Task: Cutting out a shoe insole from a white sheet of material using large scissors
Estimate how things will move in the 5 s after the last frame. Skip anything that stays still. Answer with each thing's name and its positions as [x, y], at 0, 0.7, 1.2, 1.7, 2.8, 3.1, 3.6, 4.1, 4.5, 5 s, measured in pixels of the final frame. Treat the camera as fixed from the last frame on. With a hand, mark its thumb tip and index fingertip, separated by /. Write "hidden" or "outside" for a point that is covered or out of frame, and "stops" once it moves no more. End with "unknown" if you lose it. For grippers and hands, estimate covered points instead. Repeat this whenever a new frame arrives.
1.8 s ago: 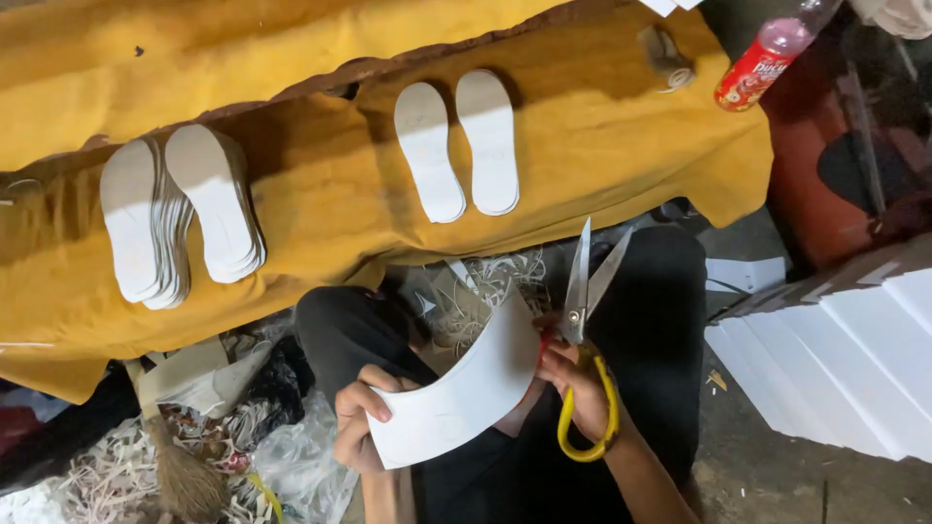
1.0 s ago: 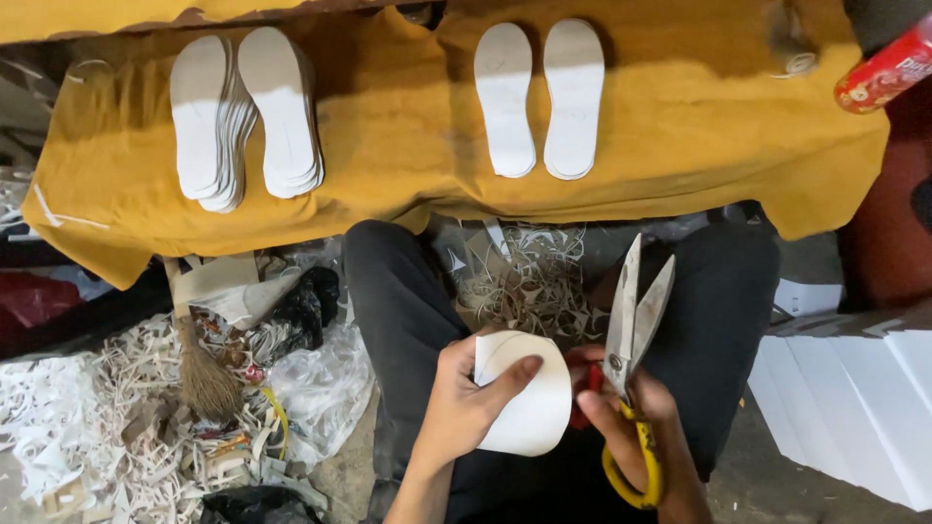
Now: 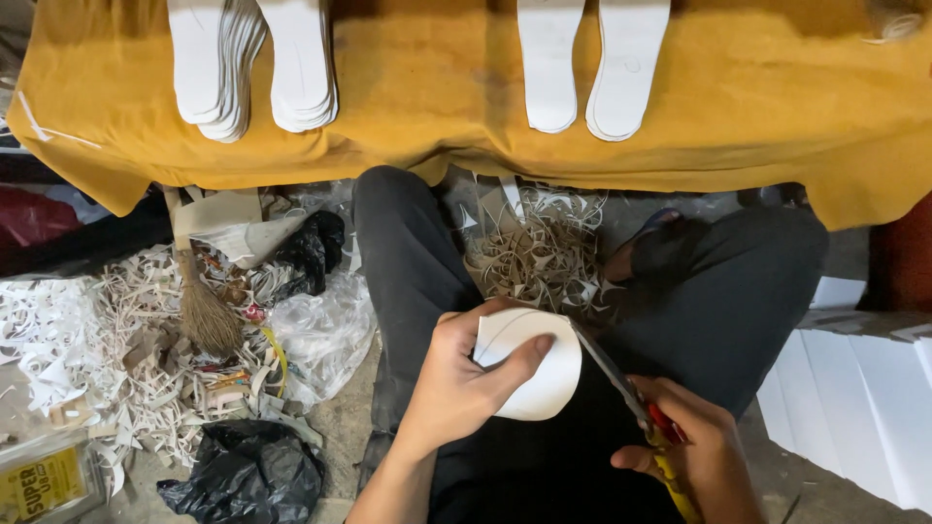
large scissors with yellow and red handles: [638, 412] [637, 410] [639, 408] [653, 411] [647, 411] [658, 402] [703, 339] [629, 375] [604, 411] [602, 414]
white insole sheet: [533, 368] [530, 366] [537, 372] [538, 377] [546, 390] [543, 385] [527, 377] [456, 353] [472, 341] [469, 339]
left hand: [544, 346]/[543, 329] [541, 342]/[543, 331] [551, 344]/[550, 339] [555, 348]/[553, 337] [571, 368]/[573, 362] [565, 364]/[565, 355] [386, 329]/[438, 378] [581, 362]/[576, 349] [577, 348]/[565, 322] [576, 332]/[573, 321]
right hand: [601, 458]/[625, 388] [606, 455]/[627, 395] [606, 456]/[629, 391] [624, 468]/[640, 383] [621, 463]/[636, 392] [628, 439]/[636, 377] [664, 355]/[645, 355] [590, 394]/[594, 397] [575, 447]/[572, 399] [570, 438]/[573, 403]

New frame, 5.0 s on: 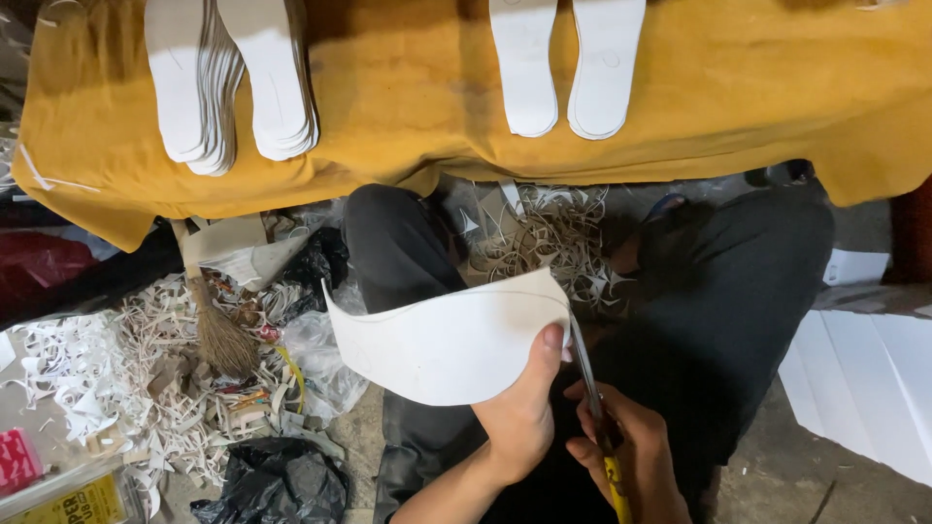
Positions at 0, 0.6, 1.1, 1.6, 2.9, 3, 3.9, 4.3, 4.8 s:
large scissors with yellow and red handles: [596, 410] [604, 404] [601, 407] [602, 408] [607, 407] [610, 407] [607, 406] [613, 407] [616, 406]
white insole sheet: [446, 346] [456, 345] [442, 335] [435, 325] [443, 310] [442, 308] [455, 298] [463, 296] [468, 291]
left hand: [553, 334]/[551, 321] [560, 333]/[562, 328] [550, 329]/[551, 327] [531, 323]/[533, 323] [539, 344]/[528, 328] [539, 345]/[526, 328] [542, 359]/[533, 341] [545, 370]/[538, 337] [514, 326]/[510, 312]
right hand: [561, 437]/[568, 400] [568, 433]/[578, 389] [559, 446]/[579, 389] [563, 450]/[580, 392] [574, 453]/[595, 395] [577, 454]/[594, 399] [572, 457]/[588, 401] [580, 461]/[591, 399] [580, 453]/[600, 404]

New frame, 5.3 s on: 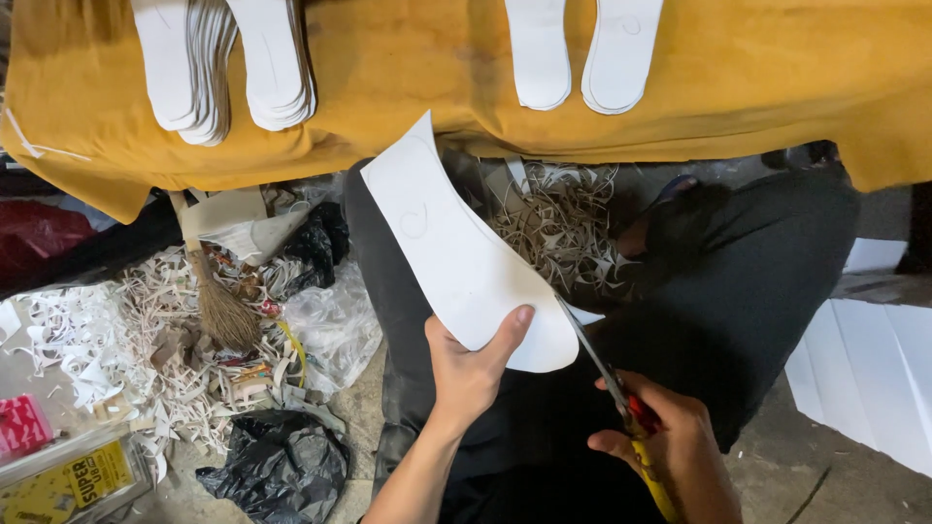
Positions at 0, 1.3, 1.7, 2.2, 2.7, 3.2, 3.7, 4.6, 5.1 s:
large scissors with yellow and red handles: [619, 397] [647, 369] [608, 386] [597, 401] [593, 401] stops
white insole sheet: [460, 259] [546, 299] [499, 289] [458, 274] [452, 275] [457, 285] [470, 291] [490, 305] [498, 306]
left hand: [523, 315]/[518, 297] [580, 380]/[576, 357] [523, 343]/[521, 315] [504, 337]/[474, 290] [498, 336]/[469, 291] [501, 338]/[453, 277] [511, 346]/[431, 266] [528, 362]/[458, 279] [536, 366]/[469, 282]
right hand: [584, 440]/[606, 390] [617, 397]/[604, 369] [587, 414]/[576, 387] [580, 448]/[578, 404] [575, 445]/[581, 406] [572, 452]/[574, 406] [570, 450]/[579, 415] [567, 453]/[574, 406] [576, 452]/[574, 406]

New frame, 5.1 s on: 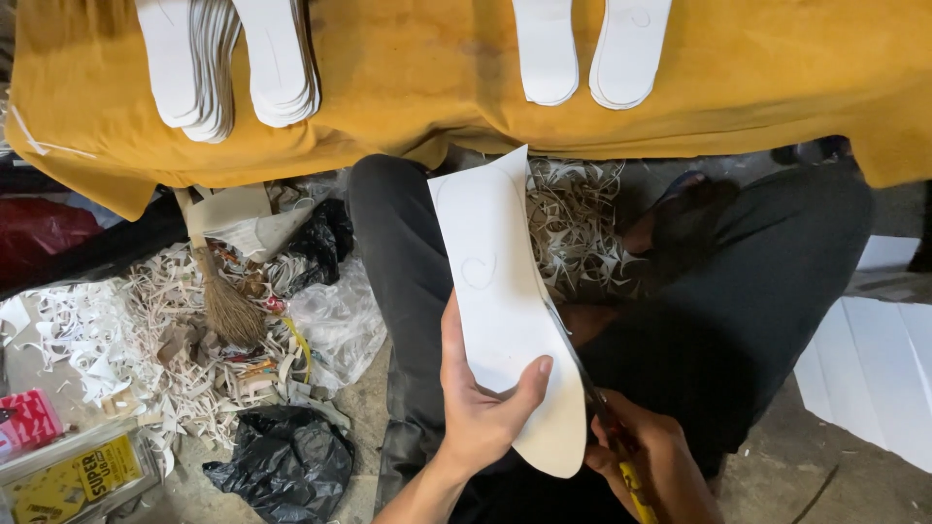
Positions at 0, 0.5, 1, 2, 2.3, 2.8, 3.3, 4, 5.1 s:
large scissors with yellow and red handles: [597, 405] [599, 417] [600, 423] [597, 445] [601, 450] [608, 461] [605, 447] [593, 409] [583, 371]
white insole sheet: [504, 306] [512, 314] [511, 315] [520, 337] [518, 334] [527, 343] [531, 346] [533, 342] [543, 361]
left hand: [543, 367]/[475, 281] [550, 377]/[485, 288] [549, 376]/[486, 289] [521, 330]/[524, 327] [519, 325]/[520, 342] [528, 332]/[531, 343] [533, 337]/[536, 340] [526, 294]/[530, 311] [537, 319]/[538, 342]
right hand: [582, 452]/[580, 405] [574, 448]/[568, 398] [574, 452]/[568, 397] [576, 423]/[550, 409] [572, 439]/[556, 415] [578, 432]/[559, 409] [582, 425]/[563, 401] [593, 407]/[564, 401] [583, 427]/[567, 400]

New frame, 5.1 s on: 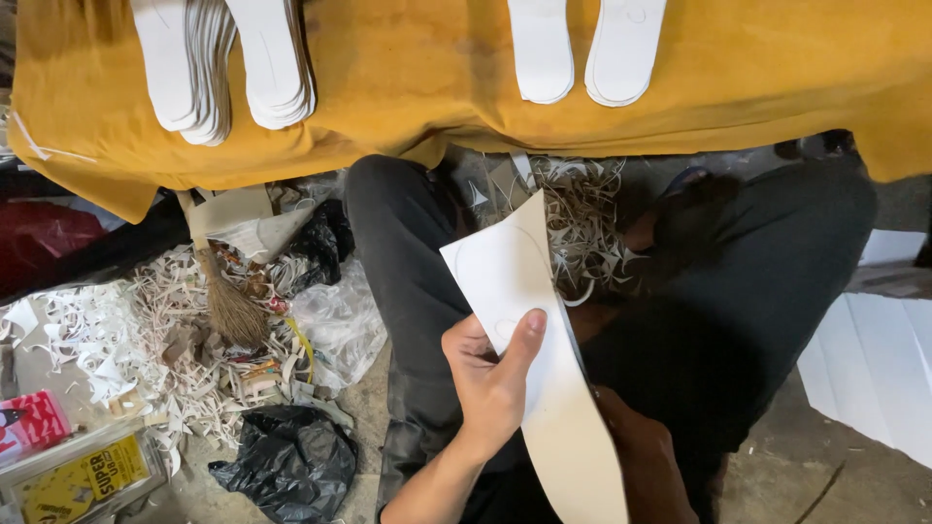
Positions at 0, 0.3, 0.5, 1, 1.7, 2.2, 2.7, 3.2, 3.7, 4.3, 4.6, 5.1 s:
large scissors with yellow and red handles: [582, 371] [583, 353] [585, 352] [584, 358] [597, 386] [590, 388] [603, 393] [608, 399] [618, 401] [638, 406] [653, 404] [663, 397]
white insole sheet: [542, 364] [541, 363] [541, 371] [535, 384] [524, 390] [521, 392] [517, 394] [509, 388] [499, 386] [489, 391] stops
left hand: [535, 321]/[537, 344] [530, 287]/[531, 308] [532, 301]/[531, 325] [529, 318]/[525, 341] [525, 313]/[530, 326] [522, 313]/[527, 327] [516, 310]/[519, 326] [516, 314]/[505, 347] [519, 323]/[515, 340] [520, 336]/[518, 337] [531, 342]/[519, 353] [538, 345]/[504, 363]
right hand: [583, 428]/[567, 400] [589, 424]/[575, 397] [584, 424]/[574, 389] [578, 421]/[569, 389] [587, 418]/[585, 393] [579, 419]/[575, 386] [608, 414]/[585, 394] [577, 434]/[598, 391] [584, 441]/[604, 394] [604, 449]/[627, 391] [617, 445]/[642, 382] [632, 447]/[656, 380]

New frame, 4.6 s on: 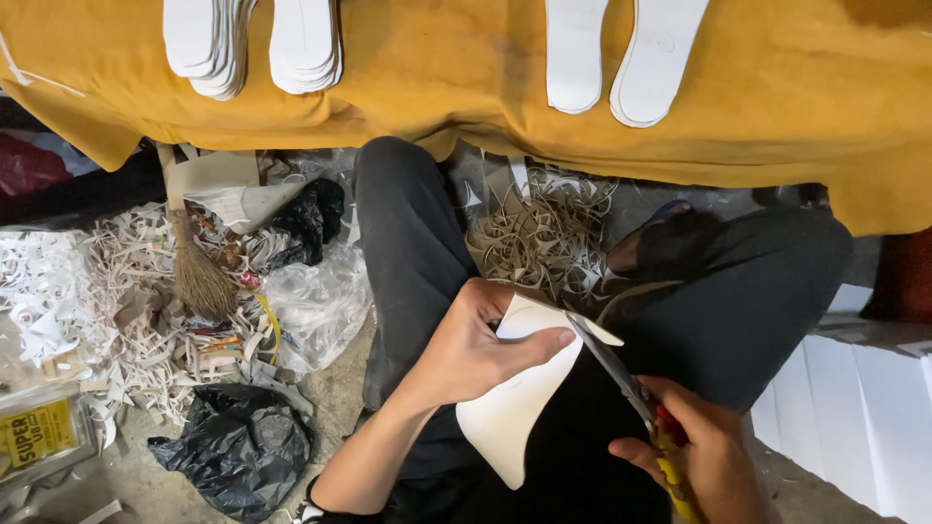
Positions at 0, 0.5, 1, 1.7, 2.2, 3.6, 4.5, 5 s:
large scissors with yellow and red handles: [645, 409] [654, 404] [654, 409] [613, 398] [605, 414] [616, 412] [621, 415] [625, 414]
white insole sheet: [517, 383] [513, 382] [515, 384] [484, 351] [463, 355] [468, 359] [454, 351] [454, 341]
left hand: [561, 337]/[547, 347] [567, 341]/[531, 355] [571, 347]/[539, 357] [572, 409]/[591, 345] [544, 325]/[566, 350] [560, 341]/[568, 375] [552, 348]/[547, 330] [549, 344]/[551, 340]
right hand: [610, 446]/[635, 389] [621, 449]/[648, 387] [615, 447]/[641, 385] [570, 437]/[599, 390] [565, 453]/[590, 401] [578, 455]/[598, 400] [580, 463]/[604, 399] [585, 464]/[609, 396]

